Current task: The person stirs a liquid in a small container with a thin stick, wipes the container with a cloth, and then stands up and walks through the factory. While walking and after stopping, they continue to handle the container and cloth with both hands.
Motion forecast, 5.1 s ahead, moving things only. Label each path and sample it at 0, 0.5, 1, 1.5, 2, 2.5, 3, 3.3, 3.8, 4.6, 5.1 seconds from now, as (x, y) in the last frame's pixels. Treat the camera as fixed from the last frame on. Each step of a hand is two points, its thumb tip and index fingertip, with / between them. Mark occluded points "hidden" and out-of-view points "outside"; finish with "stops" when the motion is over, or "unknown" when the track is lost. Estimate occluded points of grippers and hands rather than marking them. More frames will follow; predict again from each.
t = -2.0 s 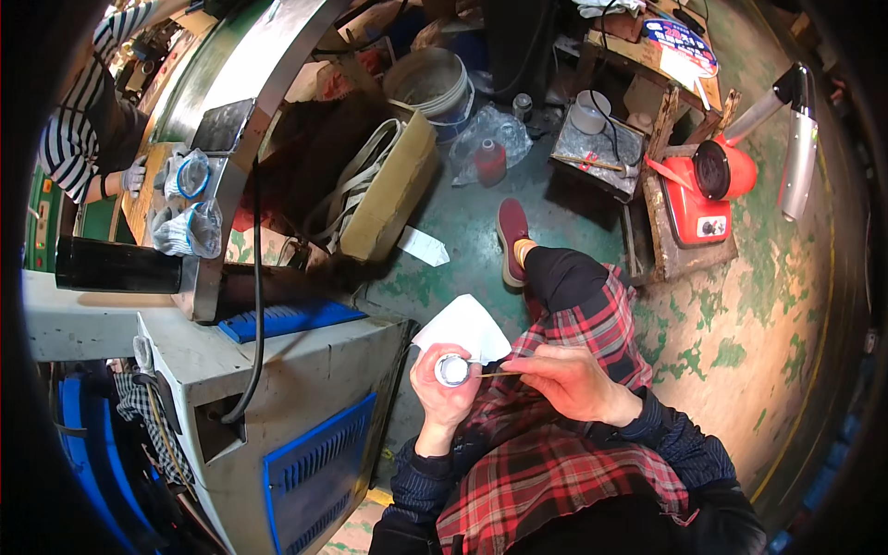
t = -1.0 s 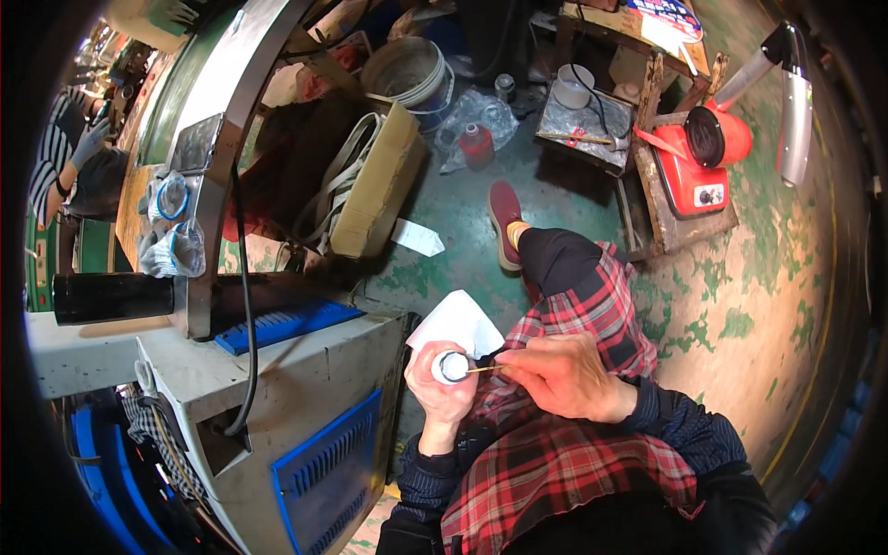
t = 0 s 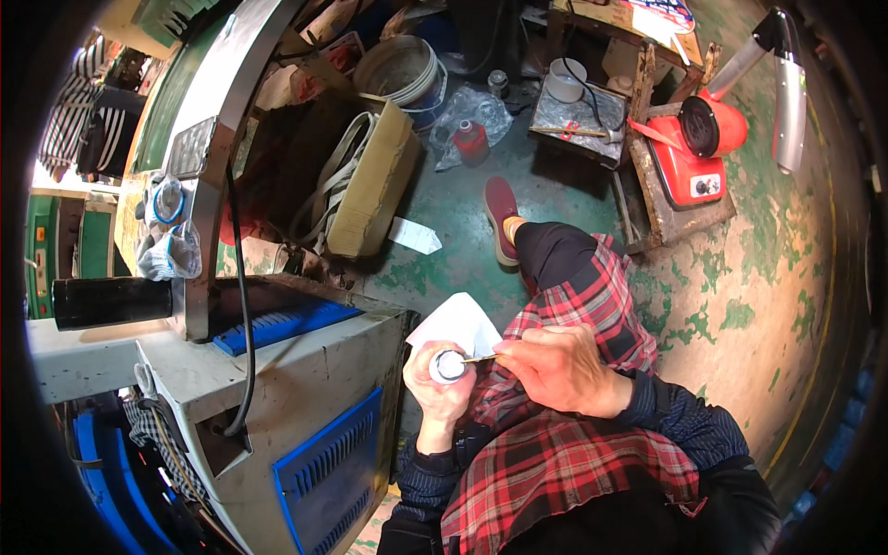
left hand: (468, 366)/(458, 355) (466, 367)/(454, 351) (465, 367)/(453, 352) (465, 369)/(456, 356) (466, 370)/(455, 357) (459, 368)/(449, 355) (458, 370)/(448, 356) (460, 374)/(452, 361) (472, 385)/(463, 367) stops

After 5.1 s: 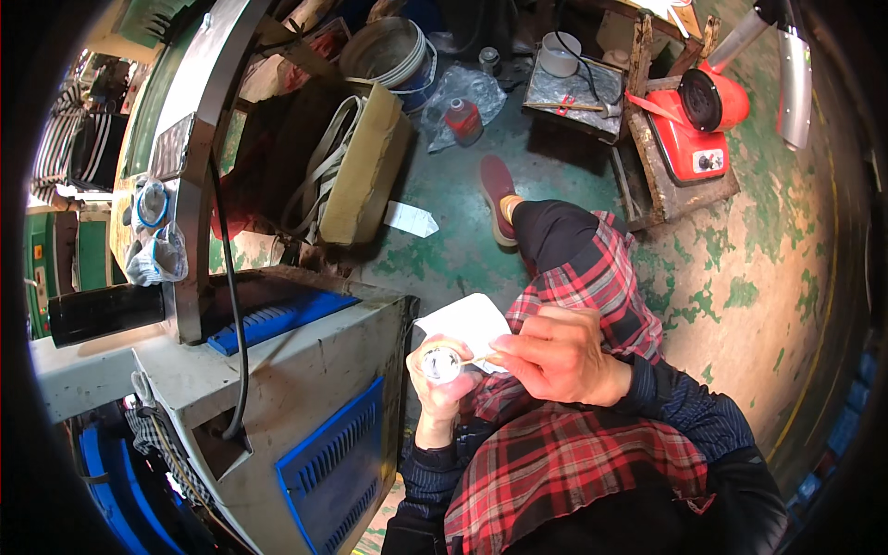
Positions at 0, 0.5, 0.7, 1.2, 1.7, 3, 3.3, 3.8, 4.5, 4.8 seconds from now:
small white bottle: (441, 365) (446, 359) (446, 359) (459, 370) (446, 371) (449, 374) (452, 370) (467, 372) stops
thin wooden stick: (480, 358) (479, 359) (478, 358) (486, 345) (480, 361) (481, 360) (493, 361) (490, 380) (502, 402) (494, 411)
white cloth: (468, 325) (480, 327) (482, 326) (493, 329) (475, 334) (476, 337) (473, 332) (483, 344) (486, 353) (485, 352)
left hand: (473, 379)/(464, 358) (475, 384)/(472, 354) (476, 383)/(472, 350) (486, 387)/(479, 364) (475, 385)/(467, 363) (472, 384)/(468, 368) (471, 381)/(466, 366) (485, 390)/(483, 369) stops
right hand: (503, 355)/(510, 344) (501, 357)/(499, 347) (495, 357)/(498, 349) (502, 346)/(506, 337) (506, 355)/(497, 347) (520, 354)/(497, 351) (515, 364)/(499, 349) (504, 375)/(482, 361) (504, 367)/(469, 351) (510, 371)/(474, 358)

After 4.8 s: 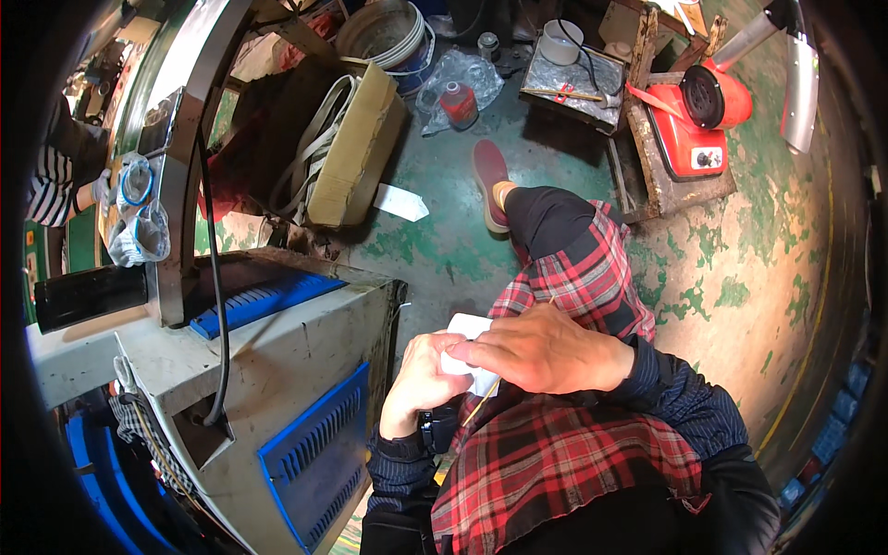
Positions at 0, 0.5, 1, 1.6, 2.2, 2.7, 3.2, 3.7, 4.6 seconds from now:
small white bottle: (455, 361) (453, 352) (445, 351) (428, 353) (436, 352) (441, 355) stops
thin wooden stick: (481, 402) (478, 396) (496, 371) (504, 364) (496, 360) (491, 353) (480, 343) (490, 353) (490, 351)
white cloth: (473, 340) (474, 341) (472, 347) (467, 340) (457, 315) (453, 320) (452, 325) (458, 333) (462, 339)
left hand: (466, 379)/(470, 354) (462, 376)/(465, 355) (455, 379)/(461, 358) (451, 384)/(453, 357) (460, 367)/(458, 344) (458, 369)/(454, 346) (455, 373)/(453, 351) (459, 376)/(459, 341) (457, 380)/(465, 347)
right hand: (499, 361)/(462, 346) (488, 356)/(465, 338) (483, 340)/(471, 318) (473, 346)/(459, 309) (465, 348)/(457, 304) (474, 344)/(461, 308) (474, 338)/(469, 303) (477, 347)/(455, 317) (470, 347)/(469, 328)

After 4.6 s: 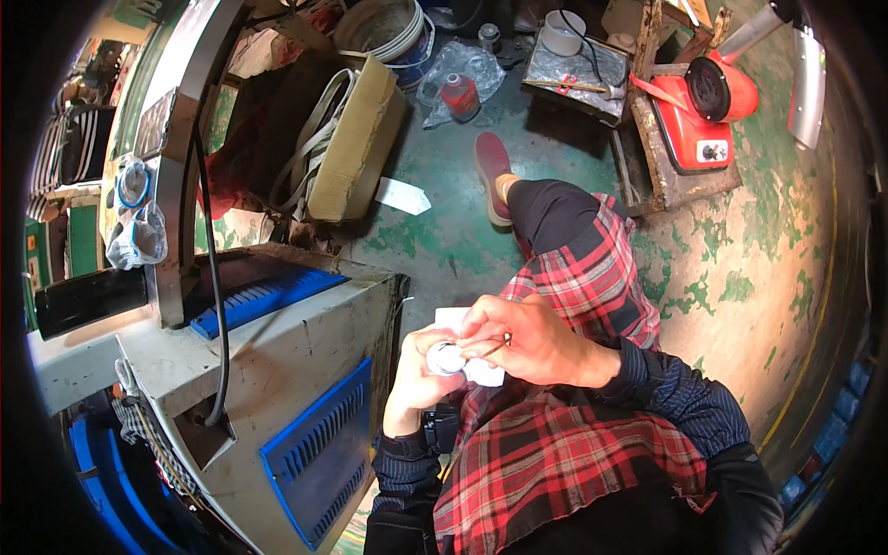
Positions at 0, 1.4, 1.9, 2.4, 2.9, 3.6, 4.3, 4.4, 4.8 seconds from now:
thin wooden stick: (491, 350) (492, 344) (492, 347) (490, 342) (482, 332) (486, 333) (490, 337) (490, 330) (496, 313)
white cloth: (463, 336) (482, 354) (488, 355) (488, 356) (485, 354) (452, 306) (437, 302) (437, 302) (444, 308)
left hand: (458, 378)/(466, 344) (467, 382)/(472, 347) (467, 381)/(484, 339) (467, 384)/(481, 347) (465, 385)/(472, 352) (458, 358)/(453, 342) (449, 341)/(441, 335) (447, 341)/(440, 332) (449, 351)/(444, 338)
right hand: (471, 345)/(470, 326) (476, 348)/(474, 324) (472, 343)/(478, 324) (482, 339)/(483, 324) (471, 343)/(478, 320) (473, 337)/(482, 312) (477, 335)/(487, 304) (475, 335)/(490, 303) (480, 321)/(492, 294)

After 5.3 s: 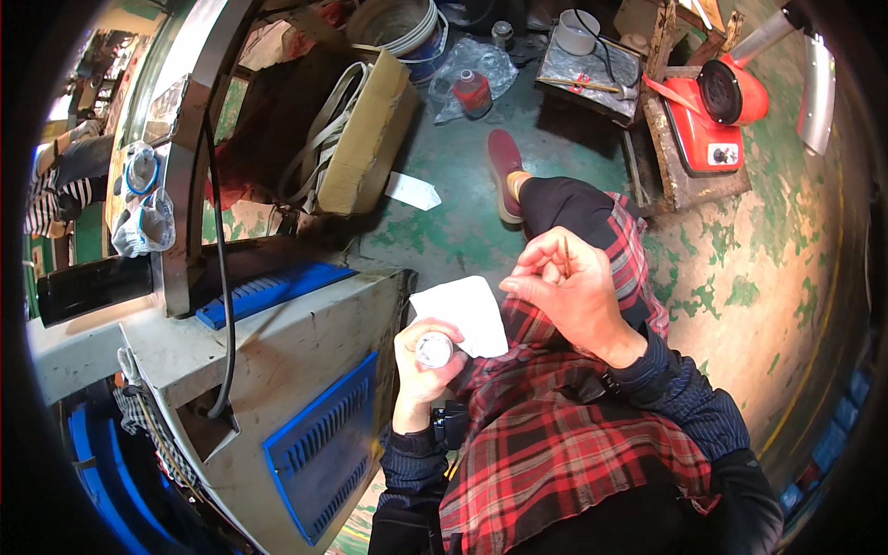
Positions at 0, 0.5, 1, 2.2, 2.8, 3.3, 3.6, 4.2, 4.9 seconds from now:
small white bottle: (433, 351) (437, 350) (442, 349) (452, 355) stops
thin wooden stick: (545, 275) (553, 268) (510, 315) (498, 320) (499, 314) (497, 311) (499, 306) (496, 305) (501, 298)
right hand: (508, 283)/(524, 263) (527, 263)/(523, 235) (475, 328)/(468, 299) (465, 344)/(464, 316) (468, 346)/(475, 324) (469, 346)/(481, 330) stops

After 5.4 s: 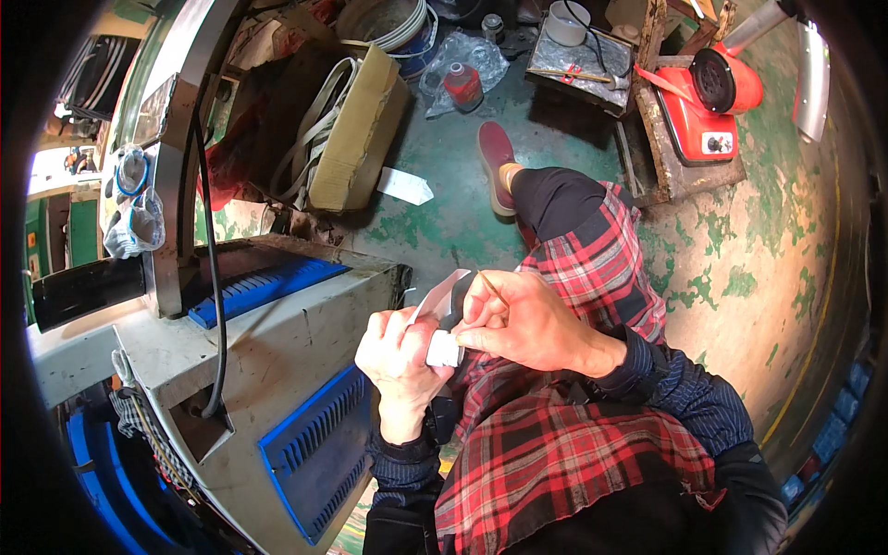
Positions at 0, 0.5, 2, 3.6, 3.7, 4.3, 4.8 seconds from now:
thin wooden stick: (494, 290) (497, 298) (480, 326) (492, 332) (490, 337) (477, 367) (483, 365)
left hand: (444, 336)/(433, 322) (449, 334)/(438, 324) (471, 356)/(472, 332) (473, 345)/(464, 331) (472, 344)/(462, 331) (475, 350)/(454, 333) (463, 352)/(451, 335)
right hand: (463, 332)/(477, 315) (459, 339)/(475, 320) (462, 328)/(481, 304) (465, 335)/(476, 306) (464, 336)/(475, 308) (460, 341)/(462, 326) (460, 340)/(473, 322)

